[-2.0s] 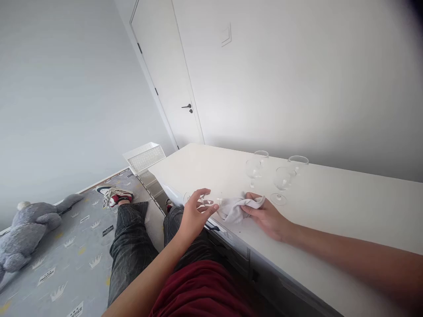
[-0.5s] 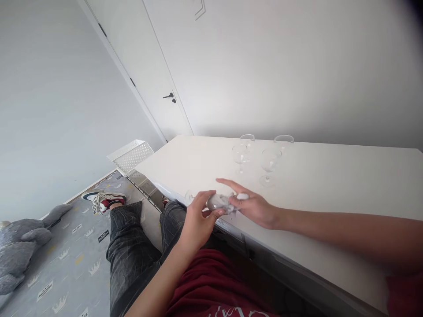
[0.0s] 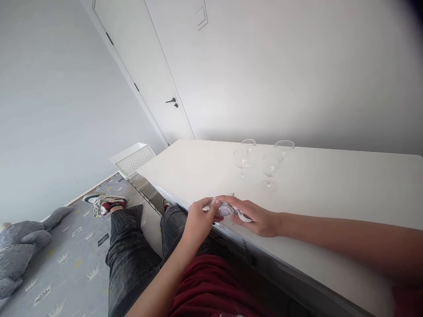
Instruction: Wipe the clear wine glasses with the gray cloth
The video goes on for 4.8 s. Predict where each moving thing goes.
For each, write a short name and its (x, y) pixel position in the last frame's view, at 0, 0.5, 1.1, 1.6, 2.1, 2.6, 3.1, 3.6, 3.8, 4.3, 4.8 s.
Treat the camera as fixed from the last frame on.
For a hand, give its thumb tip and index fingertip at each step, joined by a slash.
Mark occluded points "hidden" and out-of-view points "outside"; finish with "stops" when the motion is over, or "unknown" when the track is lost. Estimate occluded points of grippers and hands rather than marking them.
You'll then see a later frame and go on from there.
gray cloth: (228, 210) (228, 197) (219, 197) (229, 207) (224, 195) (233, 206) (233, 205) (219, 211) (227, 224) (234, 220) (237, 222)
clear wine glass: (217, 209) (218, 199) (218, 210) (225, 213) (214, 203) (228, 213) (220, 199) (216, 200) (220, 198) (219, 203) (216, 203)
left hand: (222, 198)/(223, 202) (216, 209)/(216, 193) (217, 219)/(212, 226) (227, 222)/(223, 231) (224, 208)/(220, 227) (233, 222)/(231, 232) (227, 203)/(228, 219) (229, 209)/(226, 219) (235, 215)/(231, 225) (210, 192)/(213, 183) (206, 195)/(210, 182)
right hand: (232, 220)/(215, 200) (231, 193)/(223, 181) (237, 219)/(217, 207) (228, 189)/(222, 201) (234, 226)/(213, 207) (236, 191)/(222, 196) (236, 200)/(221, 192) (229, 216)/(219, 197) (226, 215)/(223, 205) (226, 216)/(224, 220) (228, 219)/(229, 221)

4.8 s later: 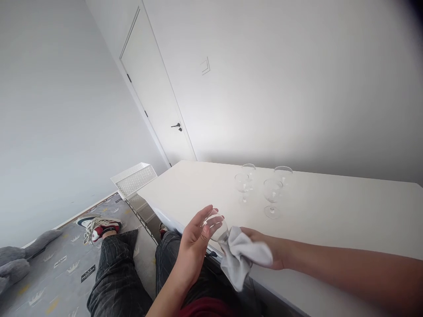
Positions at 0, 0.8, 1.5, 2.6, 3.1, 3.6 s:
gray cloth: (241, 255) (232, 237) (228, 232) hidden hidden hidden
clear wine glass: (218, 232) (220, 245) (214, 246) (238, 201) (235, 202) (239, 208)
left hand: (208, 223)/(212, 208) (224, 262)/(219, 225) (216, 261)/(207, 230) (244, 206)/(230, 189) (228, 199)/(226, 191) (221, 205)/(225, 204)
right hand: (232, 252)/(233, 255) (234, 214)/(227, 221) (233, 212)/(221, 213) unknown

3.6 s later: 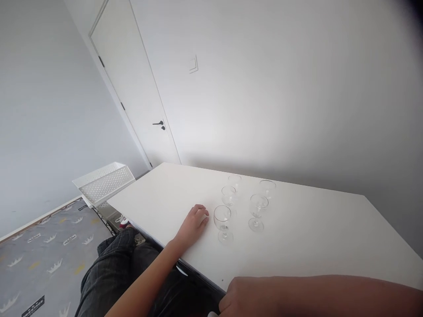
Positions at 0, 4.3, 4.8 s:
left hand: (206, 218)/(210, 217) (257, 228)/(256, 207) (259, 223)/(258, 206)

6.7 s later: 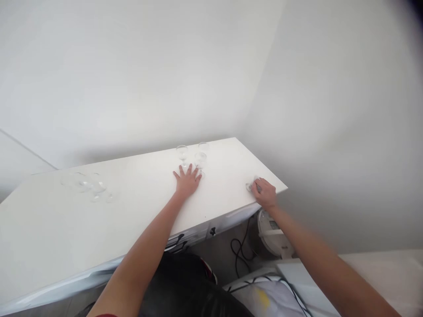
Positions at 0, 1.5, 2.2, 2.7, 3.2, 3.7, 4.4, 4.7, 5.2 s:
clear wine glass: (182, 154) (182, 154) (179, 168) (102, 213) (77, 213) (67, 214) stops
clear wine glass: (200, 162) (200, 162) (192, 171) (130, 210) (100, 209) stops
clear wine glass: (202, 149) (202, 149) (202, 149) (202, 149) (202, 149) (202, 149) (196, 159) (169, 175) (121, 191)
left hand: (201, 175)/(198, 168) (199, 176)/(197, 174) (193, 184)/(193, 179) (140, 224)/(140, 216) (109, 221)/(111, 214) (166, 220)/(167, 212) (210, 175)/(201, 167) (186, 194)/(176, 183) (153, 202)/(132, 199)

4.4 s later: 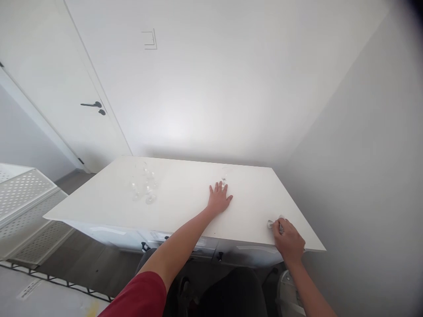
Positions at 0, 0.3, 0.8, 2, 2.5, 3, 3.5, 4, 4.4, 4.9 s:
gray cloth: (276, 225) (276, 225) (275, 224) (300, 221) (301, 220) (302, 223) (301, 220) (304, 219) (301, 214) (279, 205)
clear wine glass: (224, 177) (198, 183) (163, 182) stops
left hand: (232, 195)/(226, 185) (206, 204)/(201, 191) (180, 199)/(167, 190) (85, 199)/(64, 203) (84, 186)/(72, 186) (86, 189)/(63, 196) (89, 188)/(65, 190) (75, 202)/(48, 208) (84, 203)/(68, 204) (134, 207)/(128, 204)
right hand: (278, 222)/(278, 227) (278, 222)/(278, 228) (276, 221)/(276, 229) (301, 219)/(310, 222) (302, 220)/(313, 225) (301, 221)/(314, 228) (300, 219)/(313, 225) (302, 218)/(315, 224) (293, 214)/(302, 214) (275, 208)/(277, 205)

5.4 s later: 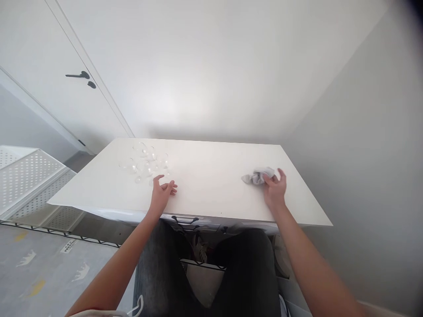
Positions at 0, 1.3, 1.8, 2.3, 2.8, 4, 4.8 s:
gray cloth: (260, 177) (239, 158) (251, 149) (225, 153) (225, 154) (241, 144) (225, 157)
clear wine glass: (163, 163) (215, 146) (220, 149) (222, 155) (224, 156) (224, 156) (224, 159)
left hand: (173, 181)/(165, 177) (213, 152)/(211, 154) (217, 155)/(213, 158) (219, 160)/(216, 159) (219, 160)/(216, 159) (219, 158)/(214, 159) (221, 160)/(218, 161)
right hand: (264, 175)/(273, 169) (247, 144)/(246, 147) (261, 144)/(260, 145) (226, 157)/(227, 149) (230, 152)/(229, 145) (242, 147)/(240, 140) (234, 148)/(227, 152)

